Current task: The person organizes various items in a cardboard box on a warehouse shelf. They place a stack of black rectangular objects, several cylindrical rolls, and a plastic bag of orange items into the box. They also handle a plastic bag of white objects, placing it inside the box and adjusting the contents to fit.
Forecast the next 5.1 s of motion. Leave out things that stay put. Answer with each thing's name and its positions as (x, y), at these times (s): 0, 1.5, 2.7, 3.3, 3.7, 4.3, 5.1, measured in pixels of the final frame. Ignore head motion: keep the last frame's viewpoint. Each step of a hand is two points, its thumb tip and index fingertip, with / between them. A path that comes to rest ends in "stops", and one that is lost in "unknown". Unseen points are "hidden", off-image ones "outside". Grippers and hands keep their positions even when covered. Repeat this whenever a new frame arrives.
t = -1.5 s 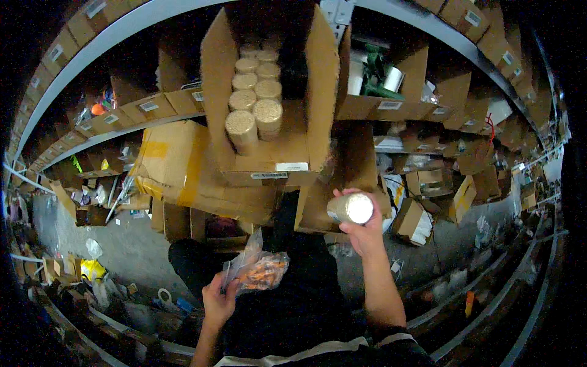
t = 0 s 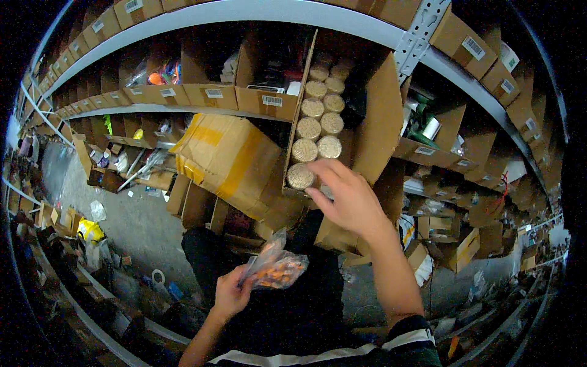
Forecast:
fuller zip bag of orange items: (275, 266) (303, 258) (344, 138) (340, 77) (335, 66) (341, 69) (344, 69)
left hand: (253, 278)/(252, 267) (294, 297)/(289, 259) (336, 175)/(323, 139) (337, 91)/(317, 74) (331, 78)/(316, 65) (343, 93)/(324, 86) (333, 62)/(325, 64)
right hand: (313, 194)/(312, 173) (317, 298)/(327, 251) (375, 202)/(397, 172) (342, 211)/(368, 184) (338, 190)/(357, 171) (342, 189)/(356, 171) (344, 190)/(355, 174)

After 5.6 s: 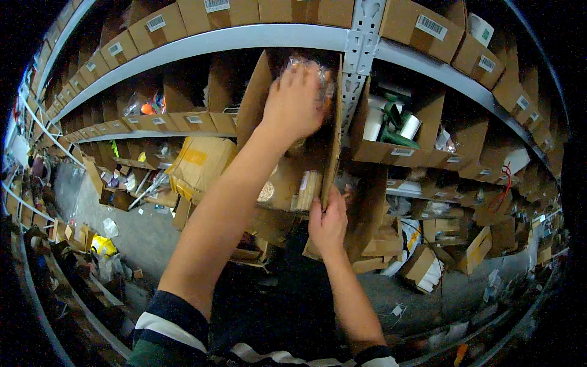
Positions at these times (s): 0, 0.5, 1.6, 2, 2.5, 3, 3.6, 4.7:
fuller zip bag of orange items: (314, 83) (313, 81) (309, 78) (297, 82) stops
zip bag with a few orange items: (347, 186) (347, 186) (347, 186) (347, 186) (342, 192) (338, 261) (285, 264) (302, 206)
left hand: (315, 108)/(309, 64) (314, 97)/(307, 73) (298, 106)/(313, 71) (302, 247)/(317, 242) (271, 281)/(285, 277) (296, 262)/(305, 247) (267, 264)/(273, 256) (277, 236)/(250, 188)
right hand: (316, 200)/(328, 183) (316, 201)/(329, 183) (313, 228)/(334, 202) (351, 265)/(357, 258) (341, 204)/(338, 202) (351, 276)/(351, 265) (314, 297)/(336, 291) (328, 217)/(332, 211)

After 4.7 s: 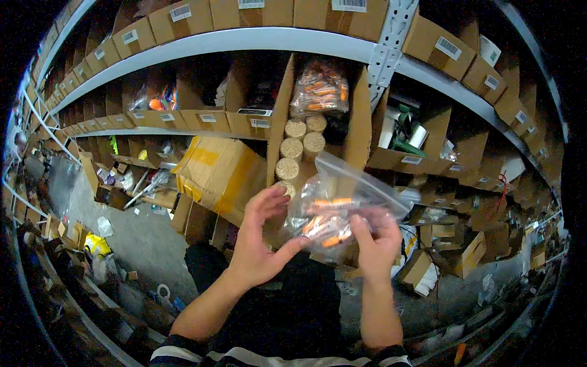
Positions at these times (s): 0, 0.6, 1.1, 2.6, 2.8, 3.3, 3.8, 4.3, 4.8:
clear cylindrical tub of toothpicks: (326, 194) (326, 194) (326, 194) (333, 167) (327, 129) (316, 146) (302, 160) (305, 165) (305, 165)
zip bag with a few orange items: (338, 209) (328, 177) (305, 187) (305, 187) (305, 187) (305, 186) (299, 187) stops
left hand: (304, 240)/(278, 191) (284, 227)/(288, 217) (290, 232)/(301, 222) (333, 169)/(335, 136) (328, 136)/(334, 105) (311, 139)/(326, 124) (296, 153)/(302, 150) (303, 177)/(308, 150) (304, 186)/(302, 175)
right hand: (350, 221)/(353, 215) (331, 194)/(343, 194) (308, 226)/(323, 196) (328, 242)/(341, 228) (290, 221)/(311, 194) (304, 215)/(308, 209) (296, 209)/(303, 199) (277, 210)/(291, 193) (341, 257)/(347, 250)

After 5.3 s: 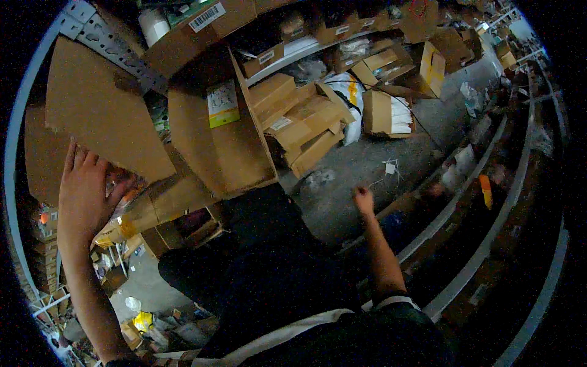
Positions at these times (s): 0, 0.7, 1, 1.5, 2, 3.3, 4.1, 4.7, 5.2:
zip bag with a few orange items: (124, 188) (135, 168) (136, 167) (149, 153) hidden (155, 192) stops
large clear bag of white caps: (318, 180) (362, 152) (388, 135) (394, 79) (148, 48) (150, 20) (159, 56) (203, 71) (217, 79)
left hand: (122, 180)/(109, 164) (201, 176)/(192, 152) (203, 159)/(190, 139) (227, 170)/(195, 135) (219, 162)/(197, 120) (83, 147)/(125, 101) (104, 111)/(157, 79) (107, 114)/(161, 86) (129, 104)/(169, 84)
right hand: (351, 186)/(353, 187) (375, 158)/(367, 158) (419, 136)/(415, 123) unknown

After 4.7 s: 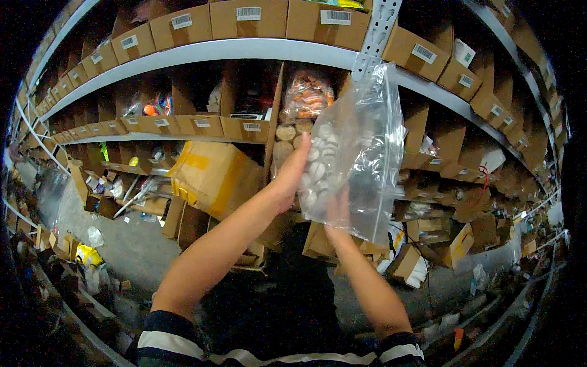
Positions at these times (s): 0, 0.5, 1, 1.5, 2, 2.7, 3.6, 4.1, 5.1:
large clear bag of white caps: (349, 161) (357, 173) (365, 176) (361, 175) (364, 172) (350, 181) (329, 169) (332, 164) (298, 140)
left hand: (303, 133)/(326, 147) (315, 143)/(323, 149) (317, 162)/(316, 156) (305, 161)/(311, 152) (307, 161)/(309, 142) (303, 167)/(305, 153) (315, 199)/(313, 179) (340, 204)/(329, 173) (305, 165)/(299, 143)
right hand: (327, 190)/(337, 179) (336, 199)/(357, 181) (327, 194)/(338, 176) (305, 206)/(345, 164) (386, 169)/(397, 107) (339, 162)/(328, 154) (312, 149)/(332, 140) (322, 153)/(343, 141) (295, 191)/(298, 154)

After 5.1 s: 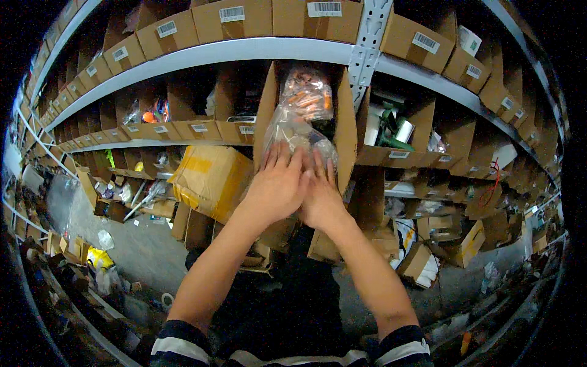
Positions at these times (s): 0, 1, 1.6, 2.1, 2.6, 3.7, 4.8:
fuller zip bag of orange items: (307, 93) (307, 93) (307, 93) (307, 93) (307, 93) (315, 91) (316, 83)
large clear bag of white caps: (298, 142) (297, 152) (297, 163) (295, 164) (295, 165) (318, 163) (318, 163)
left hand: (304, 171)/(298, 147) (320, 183)/(318, 159) (296, 229)/(295, 199) (286, 242)/(284, 220) (325, 155)/(317, 133) (314, 87)/(293, 76) (309, 61)/(307, 49)
right hand: (296, 196)/(298, 158) (289, 226)/(304, 190) (300, 231)/(308, 199) (303, 229)/(313, 196) (311, 214)/(318, 189) (306, 217)/(310, 199) (300, 223)/(302, 205)

